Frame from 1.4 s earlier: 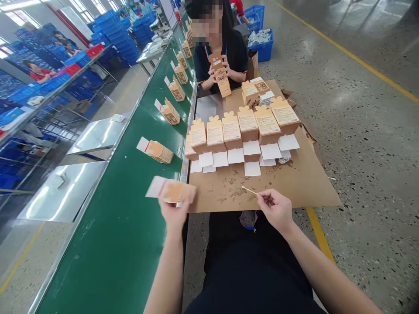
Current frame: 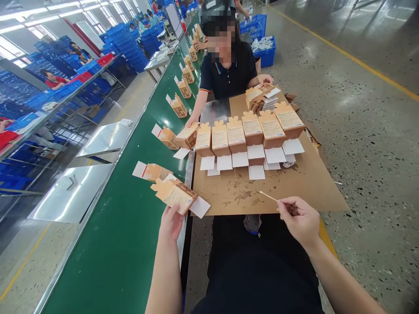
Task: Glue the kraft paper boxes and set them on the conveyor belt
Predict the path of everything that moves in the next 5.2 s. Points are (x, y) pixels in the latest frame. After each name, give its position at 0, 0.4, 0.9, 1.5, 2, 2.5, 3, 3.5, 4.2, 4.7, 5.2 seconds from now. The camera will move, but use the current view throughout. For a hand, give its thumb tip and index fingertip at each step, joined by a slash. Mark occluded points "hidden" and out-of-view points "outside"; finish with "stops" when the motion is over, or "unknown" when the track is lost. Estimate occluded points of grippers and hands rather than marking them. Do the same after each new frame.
thin glue swab: (269, 197) (231, 204) (244, 194) (262, 196) (295, 190) (300, 168) (298, 164) (234, 202) (256, 197) (260, 196) (274, 192)
kraft paper box: (177, 194) (196, 191) (208, 195) (168, 196) (166, 147) stops
kraft paper box: hidden (195, 145) (195, 145) (195, 145) (195, 145) (195, 142) (175, 176) (197, 191) (212, 192) (168, 194) (149, 192)
left hand: (181, 199)/(179, 190) (206, 195)/(194, 189) (220, 203)/(200, 197) (187, 199)/(162, 199) (166, 203)/(144, 207) (196, 144)/(195, 147) (177, 183)/(177, 178) (210, 196)/(198, 186) (224, 201)/(205, 191) (187, 196)/(167, 192) (170, 197)/(162, 196)
right hand: (277, 201)/(278, 205) (236, 207)/(238, 213) (250, 198)/(250, 203) (267, 199)/(269, 204) (303, 194)/(304, 197) (307, 173)/(310, 178) (303, 168)/(304, 170) (241, 206)/(241, 211) (263, 200)/(262, 205) (265, 199)/(267, 205) (281, 196)/(282, 200)

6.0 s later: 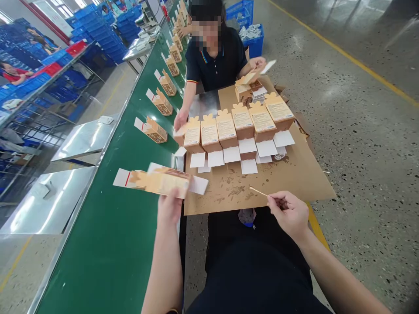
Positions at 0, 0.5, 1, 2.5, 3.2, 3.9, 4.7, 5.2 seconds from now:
thin glue swab: (259, 193) (226, 200) (245, 189) (272, 182) (222, 200) (241, 192) (285, 176) (283, 154)
kraft paper box: (169, 182) (196, 186) (206, 190) (155, 132) stops
kraft paper box: (192, 135) (192, 135) (192, 135) hidden (187, 187) (182, 195) (150, 138) (150, 138)
left hand: (178, 184)/(171, 174) (205, 191)/(192, 184) (219, 198)/(201, 190) unknown
right hand: (266, 195)/(267, 201) (232, 202)/(234, 208) (250, 193)/(251, 198) (280, 187)/(280, 190) (228, 202)/(230, 209) (246, 195)/(249, 201) (290, 180)/(292, 183) (285, 158)/(285, 161)

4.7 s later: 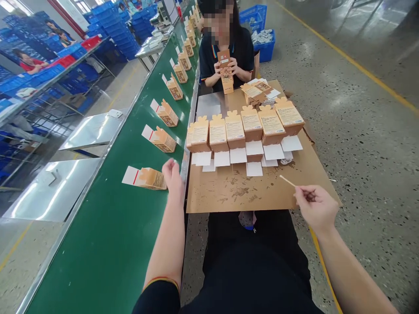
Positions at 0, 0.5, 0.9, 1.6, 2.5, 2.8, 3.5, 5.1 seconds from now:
thin glue swab: (289, 181) (288, 160) (289, 169) (234, 192) (252, 190) (270, 186) (283, 184) (249, 193)
kraft paper box: (189, 138) (184, 139) (179, 185) (201, 184) (147, 193) (159, 145) stops
kraft paper box: hidden hidden hidden (190, 138) (190, 138) (190, 138) (182, 134) (188, 194)
left hand: (175, 165)/(173, 162) (183, 141)/(183, 145) (188, 191)/(178, 179) (214, 192)/(199, 183) (167, 189)/(140, 191) (163, 198)/(143, 200) (181, 139)/(182, 143) (203, 195)/(187, 190)
right hand: (295, 187)/(296, 190) (290, 164)/(289, 166) (294, 176)/(294, 179) (240, 197)/(240, 202) (258, 193)/(258, 198) (277, 190)/(276, 194) (292, 189)/(290, 193) (255, 197)/(256, 203)

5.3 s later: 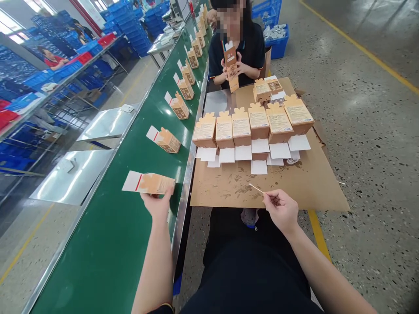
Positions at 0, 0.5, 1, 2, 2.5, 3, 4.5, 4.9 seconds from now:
thin glue swab: (257, 188) (288, 185) (297, 160) (235, 197) (255, 189) (260, 185) (273, 178) (232, 196)
kraft paper box: (154, 183) (185, 91) stops
kraft paper box: (197, 133) (197, 133) (192, 132) (204, 179) (217, 188) hidden (177, 116) (177, 116)
kraft paper box: hidden hidden hidden (206, 132) (206, 132) (206, 132) (202, 175) (204, 174)
left hand: (176, 185)/(153, 184) (177, 173)/(169, 171) (188, 137)/(188, 141) (216, 188)/(203, 177) (224, 198)/(208, 190) unknown
right hand: (262, 193)/(263, 198) (296, 191)/(295, 194) (298, 165)/(299, 167) (240, 201)/(241, 207) (260, 195)/(260, 201) (265, 189)/(266, 195) (277, 183)/(278, 187) (238, 200)/(239, 206)

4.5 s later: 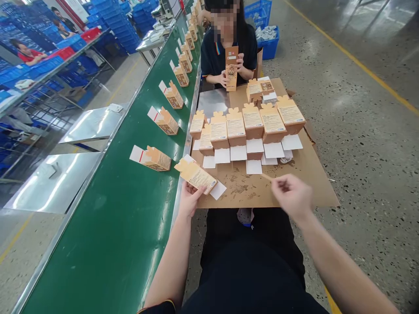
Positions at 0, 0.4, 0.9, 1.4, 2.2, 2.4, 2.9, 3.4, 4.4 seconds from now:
thin glue swab: (267, 177) (228, 196) (251, 186) (251, 183) (292, 183) (292, 183) (296, 184) (291, 162) (246, 188)
kraft paper box: (197, 176) (198, 176) (210, 184) (148, 186) (178, 114) stops
kraft paper box: hidden (194, 121) (194, 121) (194, 121) (195, 123) (192, 123) (196, 143) (203, 184) (197, 180)
left hand: (204, 185)/(195, 176) (208, 185)/(196, 177) (222, 194)/(207, 184) (171, 183)/(151, 186) (182, 118)/(186, 129) (183, 119)/(183, 127) unknown
right hand: (271, 181)/(272, 185) (233, 199)/(235, 205) (255, 191)/(255, 196) (256, 187)/(257, 192) (298, 190)/(298, 192) (300, 191)/(299, 193) (304, 190)/(302, 194) (296, 168)/(298, 171) (252, 192)/(254, 197)

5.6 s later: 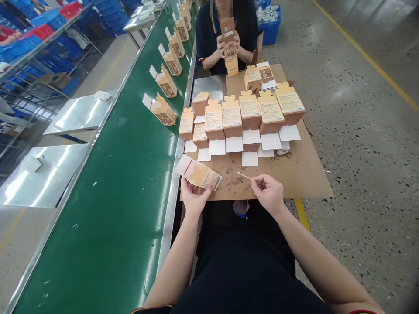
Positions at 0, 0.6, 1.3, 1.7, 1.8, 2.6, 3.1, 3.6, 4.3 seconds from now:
thin glue swab: (245, 175) (246, 180) (283, 175) (289, 174) (295, 178) (286, 157) (220, 189) (231, 178) (255, 177)
kraft paper box: (200, 175) (208, 179) (127, 156) stops
kraft paper box: (200, 104) (200, 104) (200, 104) (200, 104) (193, 106) (140, 125) (185, 175) (196, 179) (147, 181)
left hand: (211, 184)/(191, 171) (207, 184)/(188, 174) (154, 178)/(142, 176) unknown
right hand: (249, 180)/(251, 185) (252, 185)/(253, 191) (290, 180)/(288, 182) (298, 181)/(296, 184) (303, 186)/(299, 188) (291, 160)/(293, 166) (224, 193)/(226, 200) (237, 183)/(238, 188) (258, 182)/(260, 187)

